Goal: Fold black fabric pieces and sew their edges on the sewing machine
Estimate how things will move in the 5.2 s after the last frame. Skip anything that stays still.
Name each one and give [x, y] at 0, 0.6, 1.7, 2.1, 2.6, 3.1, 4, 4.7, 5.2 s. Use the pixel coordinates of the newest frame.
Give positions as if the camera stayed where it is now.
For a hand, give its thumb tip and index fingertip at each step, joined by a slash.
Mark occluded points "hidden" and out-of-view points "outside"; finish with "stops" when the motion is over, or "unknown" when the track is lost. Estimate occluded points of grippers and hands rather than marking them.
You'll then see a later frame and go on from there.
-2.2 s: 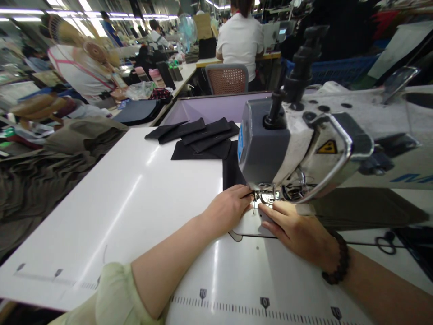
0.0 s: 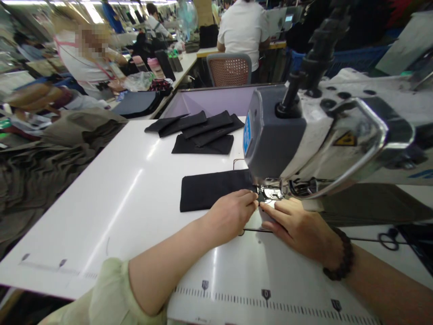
black fabric piece: [218, 190] [218, 179] [247, 229] [243, 192] [243, 190] [243, 187] [237, 165] [223, 174] [221, 215]
left hand: [254, 214]/[258, 207] [252, 202]/[256, 198] [248, 245]/[254, 228] [261, 214]/[255, 199] [259, 209]/[255, 194] [258, 206]/[255, 191] [254, 201]/[255, 196] [256, 208]/[251, 199] [264, 232]/[258, 225]
right hand: [265, 221]/[261, 207] [265, 218]/[261, 203] [272, 234]/[269, 231] [270, 223]/[265, 216] [269, 217]/[262, 208] [269, 216]/[262, 206] [264, 215]/[260, 203] [267, 216]/[260, 203] [272, 214]/[263, 205]

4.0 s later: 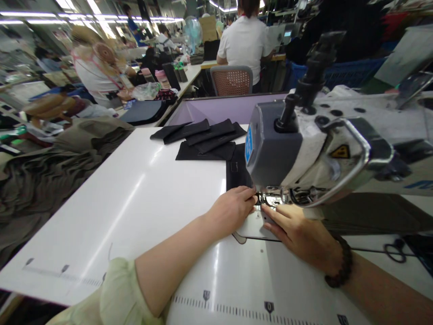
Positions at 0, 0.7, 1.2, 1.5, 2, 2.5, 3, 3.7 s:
black fabric piece: [239, 172] [225, 181] [224, 221] [223, 218] [223, 209] [221, 186] [222, 183] [205, 222]
left hand: [256, 208]/[257, 204] [258, 215]/[253, 206] [266, 240]/[260, 233] [265, 241]/[258, 235] [257, 240]/[264, 230] [254, 211]/[259, 208] [243, 201]/[248, 189] [195, 254]/[214, 221]
right hand: [267, 223]/[262, 210] [269, 224]/[263, 211] [274, 222]/[266, 213] [273, 236]/[268, 230] [271, 240]/[268, 232] [269, 226]/[264, 211] [274, 226]/[267, 217] [308, 200]/[306, 196]

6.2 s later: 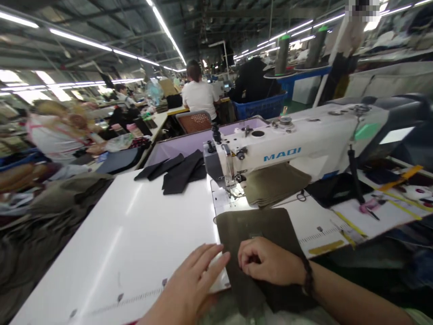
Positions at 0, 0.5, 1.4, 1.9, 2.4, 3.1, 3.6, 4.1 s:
black fabric piece with olive reverse: [262, 253] [216, 249] [217, 225] [213, 224] [212, 223] [214, 226] stops
right hand: [248, 270]/[246, 278] [271, 293]/[250, 248] [248, 223]/[245, 220] [245, 219]/[244, 217] [243, 216]/[243, 215] [243, 219]/[244, 215] [244, 223]/[248, 218] [237, 220]/[245, 216]

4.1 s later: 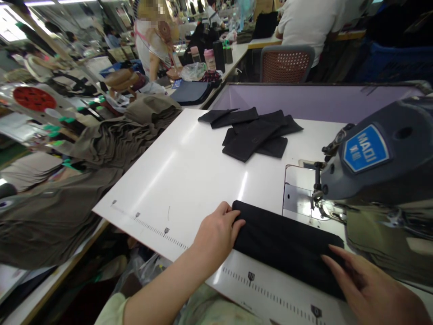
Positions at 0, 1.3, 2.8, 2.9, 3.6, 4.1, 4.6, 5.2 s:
black fabric piece with olive reverse: [286, 244] [281, 240] [299, 197] [298, 196] [298, 194] [300, 187] [293, 168] [292, 167]
left hand: [240, 219]/[241, 216] [279, 253]/[270, 216] [312, 219]/[313, 211] [313, 218]/[314, 210] [311, 215]/[314, 208] [312, 227]/[308, 224] [310, 211]/[307, 210] [310, 210]/[308, 208]
right hand: [330, 262]/[331, 252] [283, 257]/[283, 227] [330, 239]/[318, 226] [330, 238]/[318, 225] [327, 235]/[317, 222] [331, 240]/[319, 229] [324, 230]/[318, 216] [325, 230]/[318, 216]

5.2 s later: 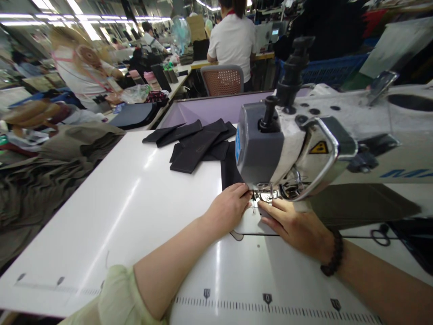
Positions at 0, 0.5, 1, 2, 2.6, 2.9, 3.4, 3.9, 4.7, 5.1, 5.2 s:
black fabric piece with olive reverse: [231, 169] [229, 171] [219, 221] [215, 191] [217, 185] [208, 189] [237, 235] [241, 193] [240, 191] [237, 184] [236, 179]
left hand: [252, 203]/[252, 202] [252, 206]/[253, 198] [256, 249]/[257, 239] [250, 210]/[253, 204] [238, 203]/[245, 190] [194, 196]/[202, 163] [247, 254]/[249, 236] [253, 211]/[253, 200] [251, 207]/[253, 197] [256, 218]/[255, 217] [255, 213]/[254, 213]
right hand: [265, 217]/[260, 206] [265, 218]/[260, 206] [267, 244]/[263, 235] [262, 225]/[258, 207] [262, 225]/[258, 208] [270, 224]/[261, 215] [269, 244]/[270, 241] [265, 230]/[259, 220] [265, 226]/[258, 214] [264, 229]/[259, 219] [263, 225]/[258, 213]

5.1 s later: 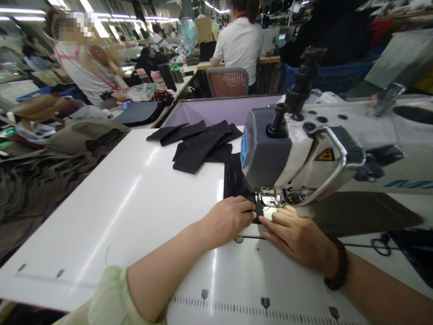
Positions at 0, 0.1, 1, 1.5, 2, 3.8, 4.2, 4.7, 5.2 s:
black fabric piece with olive reverse: [239, 186] [238, 181] [233, 170] [230, 172] [219, 217] [196, 142] stops
black fabric piece with olive reverse: [359, 210] [359, 210] [359, 210] [359, 210] [359, 210] [338, 215] [352, 210] [362, 217] [363, 223]
left hand: [256, 221]/[255, 220] [256, 216]/[254, 217] [253, 205]/[251, 205] [252, 207]/[252, 203] [252, 252]/[255, 242] [221, 176]/[228, 169] [218, 241]/[232, 226] [224, 272]/[241, 253] [244, 289]/[262, 267]
right hand: [264, 233]/[259, 222] [264, 229]/[258, 216] [264, 223]/[260, 214] [264, 223]/[259, 211] [268, 249]/[266, 242] [304, 204]/[310, 213] [308, 206]/[311, 214] [308, 213]/[310, 219] [414, 243]/[402, 255]

